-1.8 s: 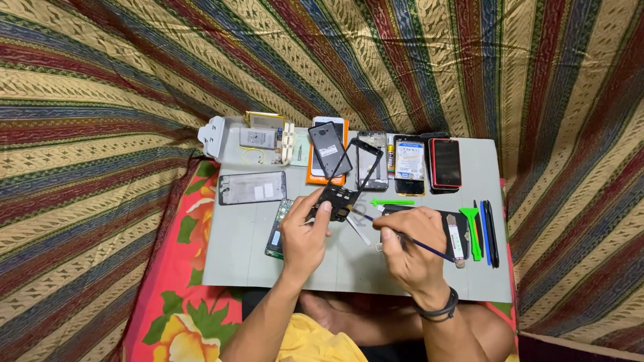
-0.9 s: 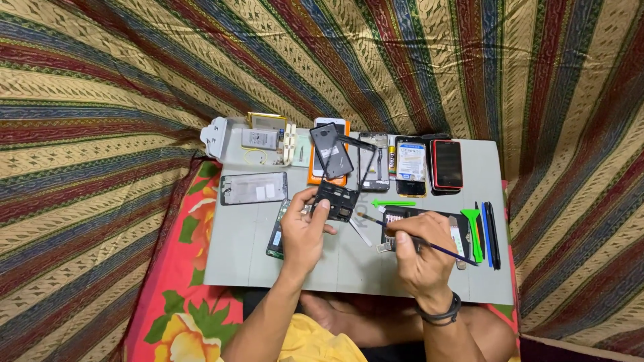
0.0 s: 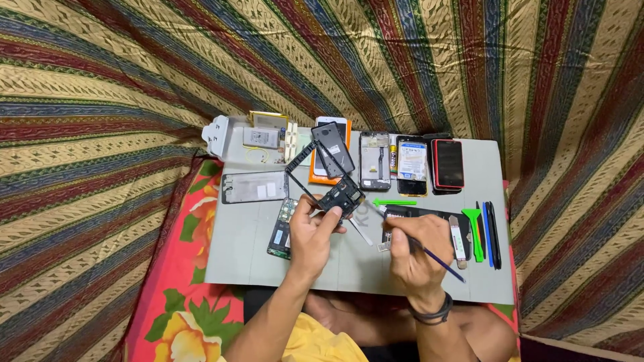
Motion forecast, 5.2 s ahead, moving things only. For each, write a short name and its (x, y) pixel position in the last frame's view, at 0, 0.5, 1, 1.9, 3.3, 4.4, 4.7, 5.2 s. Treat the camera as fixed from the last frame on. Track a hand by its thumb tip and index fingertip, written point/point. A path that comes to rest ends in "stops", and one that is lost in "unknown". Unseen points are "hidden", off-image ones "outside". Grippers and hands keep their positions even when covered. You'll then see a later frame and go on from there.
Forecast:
black plastic phone midframe: (333, 186) (335, 187) (336, 188) (335, 189) (350, 191) stops
thin paintbrush with dark blue handle: (413, 240) (404, 249) (409, 248) (404, 240) (395, 245) stops
right hand: (395, 228)/(388, 222) (387, 237)/(377, 233) (388, 235)/(380, 231) (384, 227)/(378, 223) (374, 232)/(368, 230) (373, 237)/(366, 236) (373, 233)/(367, 231) (374, 233)/(370, 230)

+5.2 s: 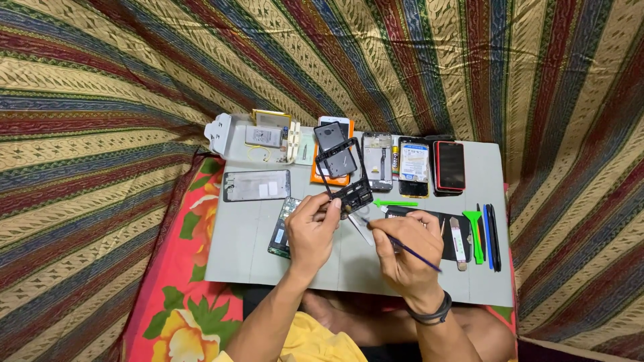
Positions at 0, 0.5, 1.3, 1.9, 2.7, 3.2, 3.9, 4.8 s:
black plastic phone midframe: (348, 187) (349, 188) (351, 188) (349, 188) (347, 186) (346, 186) (340, 187) (360, 201)
thin paintbrush with dark blue handle: (395, 240) (392, 244) (394, 240) (387, 242) (395, 247) (399, 244) (427, 242) (454, 227)
left hand: (337, 205)/(334, 201) (337, 204)/(334, 202) (338, 205)/(334, 200) (338, 205)/(334, 200) (337, 204)/(332, 199) (336, 205)/(332, 200) (332, 206)/(329, 202) (343, 212)/(351, 201)
right hand: (375, 230)/(370, 227) (373, 233)/(368, 234) (375, 227)/(369, 228) (371, 229)/(366, 230) (374, 233)/(370, 230) (381, 230)/(375, 227) (411, 229)/(405, 223) (427, 221)/(425, 214)

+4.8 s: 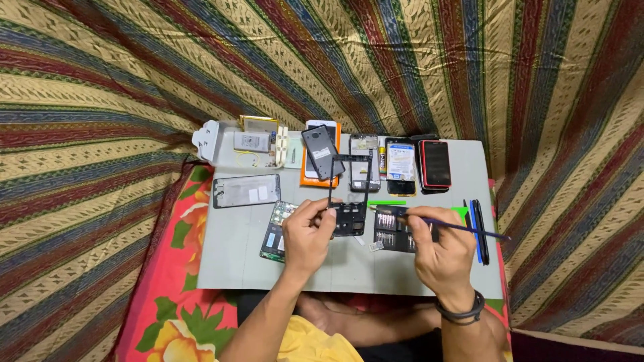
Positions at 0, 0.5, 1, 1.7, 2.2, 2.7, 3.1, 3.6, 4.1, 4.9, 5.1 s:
thin paintbrush with dark blue handle: (439, 223) (429, 222) (429, 218) (395, 240) (398, 240) (393, 239) (389, 240) (390, 239) (394, 237) stops
left hand: (332, 214)/(339, 203) (329, 212)/(337, 203) (331, 212)/(336, 203) (340, 221)/(341, 199) stops
right hand: (413, 219)/(411, 212) (402, 205)/(398, 204) (402, 211)/(398, 214) (367, 227)/(361, 225) (375, 228)/(369, 224) (368, 229)/(364, 228) (367, 228)/(364, 229) (368, 226)/(363, 225) (368, 224)/(366, 224) (370, 222)/(368, 222) (374, 226)/(372, 226)

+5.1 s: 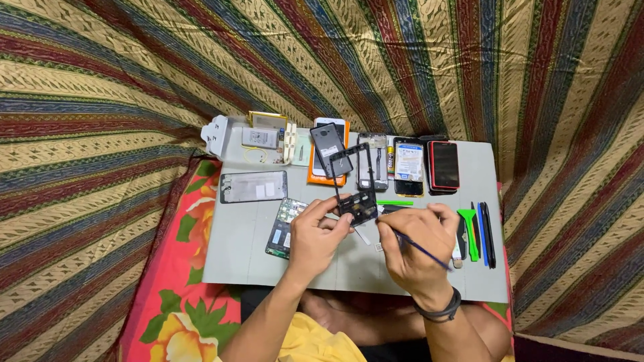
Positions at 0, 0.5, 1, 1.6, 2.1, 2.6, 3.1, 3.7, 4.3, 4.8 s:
black plastic phone midframe: (355, 195) (347, 193) (344, 191) (347, 189) (342, 189) (342, 190) (341, 190) (339, 188) (338, 189) (344, 198)
thin paintbrush with dark blue handle: (404, 238) (412, 240) (404, 243) (398, 241) (402, 240) (396, 244) (395, 244) (409, 250) (409, 250) (445, 251)
left hand: (346, 221)/(348, 199) (349, 222)/(347, 202) (347, 221)/(347, 206) (337, 212)/(339, 203) (335, 212)/(334, 206) (337, 213)/(331, 211) (338, 214)/(330, 211) (335, 213)/(329, 212) (333, 214)/(329, 209) (333, 219)/(333, 208)
right hand: (382, 224)/(379, 225) (382, 228)/(378, 225) (378, 230)/(374, 230) (374, 231)/(372, 233) (382, 229)/(378, 229) (378, 230)/(373, 231) (376, 229)/(371, 229) (387, 234)/(380, 230) (388, 236)/(379, 237) (420, 232)/(412, 220)

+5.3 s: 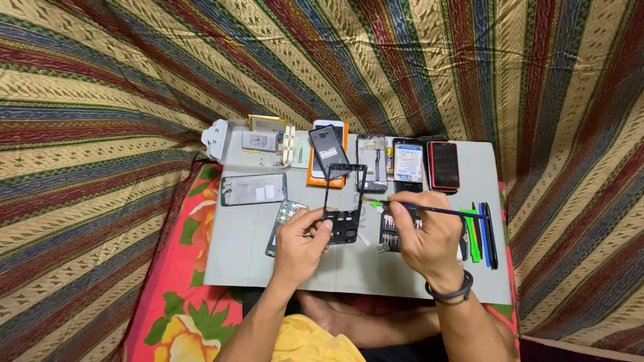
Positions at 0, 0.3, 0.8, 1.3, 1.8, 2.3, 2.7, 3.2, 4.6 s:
black plastic phone midframe: (343, 210) (343, 209) (343, 208) (343, 208) (347, 209) (339, 202) (355, 207) (356, 225) (348, 216)
thin paintbrush with dark blue handle: (427, 208) (417, 206) (411, 208) (409, 204) (418, 202) (422, 214) (391, 231) (397, 216) (428, 232)
left hand: (327, 223)/(332, 210) (326, 223)/(332, 211) (327, 223)/(331, 208) (329, 223)/(333, 209) (333, 223)/(337, 208) (326, 217)/(331, 203) (331, 218)/(332, 206) (332, 219)/(331, 195) (329, 232)/(342, 211)
right hand: (395, 202)/(389, 200) (389, 188)/(384, 185) (386, 200)/(381, 199) (387, 195)/(380, 196) (391, 187)/(382, 184) (412, 195)/(399, 185) (372, 224)/(370, 219) (375, 210)/(370, 210) (408, 215)/(391, 213)

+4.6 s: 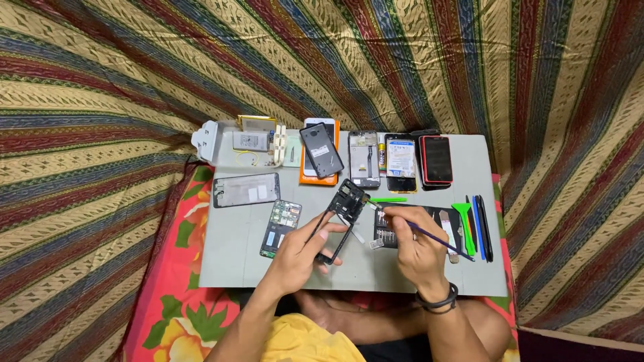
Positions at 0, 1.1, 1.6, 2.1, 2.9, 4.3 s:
thin paintbrush with dark blue handle: (419, 229) (424, 233) (422, 235) (410, 242) (410, 242) (409, 231)
right hand: (398, 213)/(382, 212) (402, 218)/(385, 219) (397, 220)/(380, 222) (384, 233)/(374, 227) (385, 230)/(376, 228) (382, 221)/(377, 218)

